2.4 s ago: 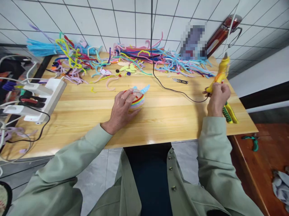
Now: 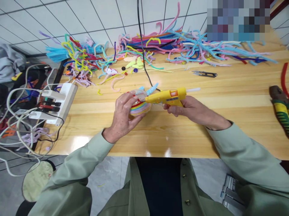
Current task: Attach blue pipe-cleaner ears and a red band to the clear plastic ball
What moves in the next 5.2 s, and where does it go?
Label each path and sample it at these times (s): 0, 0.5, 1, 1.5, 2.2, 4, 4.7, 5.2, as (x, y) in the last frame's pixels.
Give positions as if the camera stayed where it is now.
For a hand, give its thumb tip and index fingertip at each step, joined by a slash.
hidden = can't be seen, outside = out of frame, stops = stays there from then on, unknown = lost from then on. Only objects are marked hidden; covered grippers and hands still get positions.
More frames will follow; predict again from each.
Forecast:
yellow hot glue gun: (169, 97) (169, 97) (169, 97) (169, 97) (169, 97) (232, 89) stops
small black thread snips: (205, 74) (205, 74) (205, 74) (205, 74) (205, 74) (205, 74) (205, 74) (200, 64)
left hand: (144, 114)/(138, 97) (143, 114)/(139, 97) (143, 114)/(139, 97) (144, 114)/(139, 97) (143, 114)/(139, 97) (146, 112)/(143, 101) (148, 116)/(143, 102) (144, 112)/(145, 102)
right hand: (165, 109)/(161, 109) (165, 109)/(162, 109) (165, 109)/(164, 109) (165, 108)/(165, 110) (165, 108)/(163, 109) (221, 73)/(216, 77) (215, 72)/(210, 68) (197, 70)/(199, 64)

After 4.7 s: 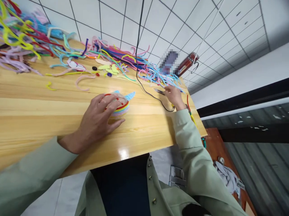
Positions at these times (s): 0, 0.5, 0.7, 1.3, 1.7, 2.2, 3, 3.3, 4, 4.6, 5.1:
small black thread snips: (161, 92) (160, 85) (142, 95) (131, 103) stops
left hand: (124, 118)/(124, 103) (120, 114)/(126, 103) stops
right hand: (166, 92)/(163, 89) (159, 88)/(160, 85) (140, 98)/(141, 96) (132, 104)/(131, 105) stops

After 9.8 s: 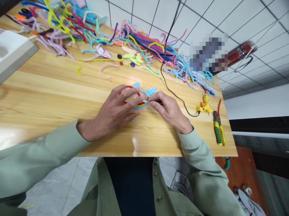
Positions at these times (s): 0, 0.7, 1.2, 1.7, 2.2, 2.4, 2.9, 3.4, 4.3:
clear plastic ball with blue ears and colored bands: (137, 99) (136, 99) (136, 100) (137, 100) (133, 95) (138, 94) (136, 93) (136, 90) (136, 89)
small black thread snips: (151, 102) (185, 87) (190, 95) stops
left hand: (137, 110)/(144, 99) (137, 111)/(144, 100) (138, 110)/(147, 101) (138, 110)/(143, 94) (134, 115)/(119, 74) (115, 81)/(126, 75) (130, 91)/(134, 84) (122, 82)/(133, 79) (129, 92)/(131, 77)
right hand: (149, 103)/(149, 105) (182, 88)/(183, 91) (167, 99)/(167, 102) (146, 97)/(140, 101) (146, 97)/(141, 87) (147, 100)/(142, 86) (144, 100)/(143, 87) (149, 93)/(145, 84) (150, 93)/(146, 83)

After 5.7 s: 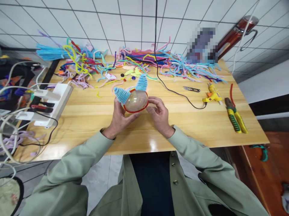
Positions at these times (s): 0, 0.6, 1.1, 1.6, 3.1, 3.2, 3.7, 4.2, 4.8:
clear plastic ball with blue ears and colored bands: (136, 101) (138, 97) (137, 97) (137, 99) (142, 96) stops
left hand: (140, 116)/(126, 94) (134, 105)/(132, 91) (131, 103)/(130, 91) (133, 107)/(130, 96) (148, 106)/(135, 92) (146, 107)/(134, 93) (147, 109)/(135, 92) (146, 108)/(135, 96) (147, 108)/(135, 96)
right hand: (147, 106)/(147, 102) (146, 104)/(148, 98) (144, 105)/(146, 97) (143, 110)/(146, 99) (148, 107)/(151, 96) (148, 108)/(150, 97) stops

